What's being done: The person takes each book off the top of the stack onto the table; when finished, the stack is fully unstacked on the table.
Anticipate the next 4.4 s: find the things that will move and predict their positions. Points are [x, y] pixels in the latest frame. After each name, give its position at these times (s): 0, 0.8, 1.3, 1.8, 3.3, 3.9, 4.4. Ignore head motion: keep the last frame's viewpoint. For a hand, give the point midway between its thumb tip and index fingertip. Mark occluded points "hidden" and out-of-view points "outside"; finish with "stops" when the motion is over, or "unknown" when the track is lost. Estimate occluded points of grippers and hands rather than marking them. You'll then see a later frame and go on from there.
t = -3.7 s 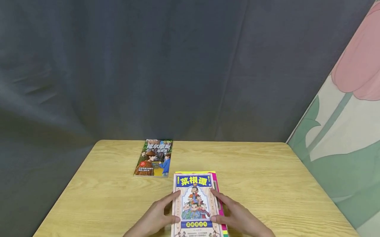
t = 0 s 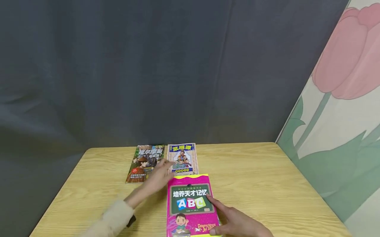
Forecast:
magenta ABC book: [192, 207] [199, 207] [200, 209] [204, 209] [220, 157] [218, 161] [217, 162]
left hand: [180, 167] [179, 200] [178, 205] stops
right hand: [212, 211] [213, 196] [216, 198] [222, 197] [235, 146] [232, 150] [231, 154]

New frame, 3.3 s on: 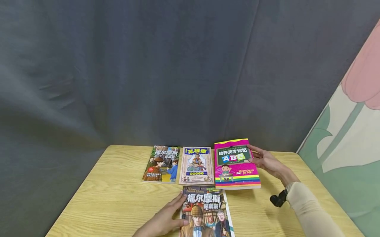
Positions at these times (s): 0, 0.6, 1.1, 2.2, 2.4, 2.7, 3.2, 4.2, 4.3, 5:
Sherlock Holmes book with dark brown cover: [205, 216] [205, 216] [205, 216] [210, 214] [214, 213] [216, 214] [229, 207] [272, 169] [272, 169] [269, 169]
right hand: [253, 152] [248, 157] [247, 160] [229, 195] [232, 198] [235, 200] [247, 187] [284, 153] [285, 154] [280, 157]

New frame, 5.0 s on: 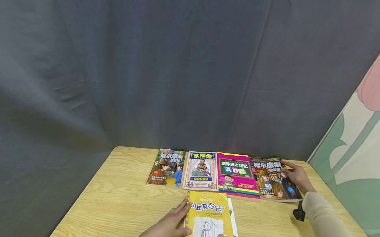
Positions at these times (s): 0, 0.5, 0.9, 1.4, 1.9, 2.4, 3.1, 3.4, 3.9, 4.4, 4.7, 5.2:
yellow Diary of a Wimpy Kid book: [208, 219] [208, 219] [208, 219] [208, 219] [208, 219] [218, 228] [252, 229] [276, 233] [271, 234] stops
right hand: [287, 165] [285, 171] [288, 174] [253, 188] [226, 205] [235, 208] [270, 209] [291, 210] [283, 212] [280, 213] [281, 213] [246, 209]

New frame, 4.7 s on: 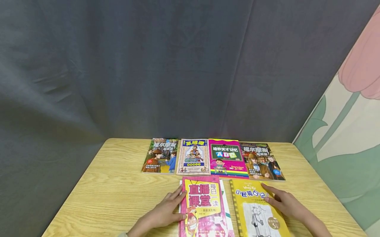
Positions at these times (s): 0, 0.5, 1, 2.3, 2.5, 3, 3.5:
pink book with yellow title panel: [204, 207] [204, 207] [204, 207] [190, 205] [176, 202] [151, 202] hidden
left hand: [192, 204] [191, 204] [193, 201] [180, 191] [165, 184] [144, 182] unknown
right hand: [267, 191] [237, 190] [222, 198] [224, 194] [223, 195] unknown

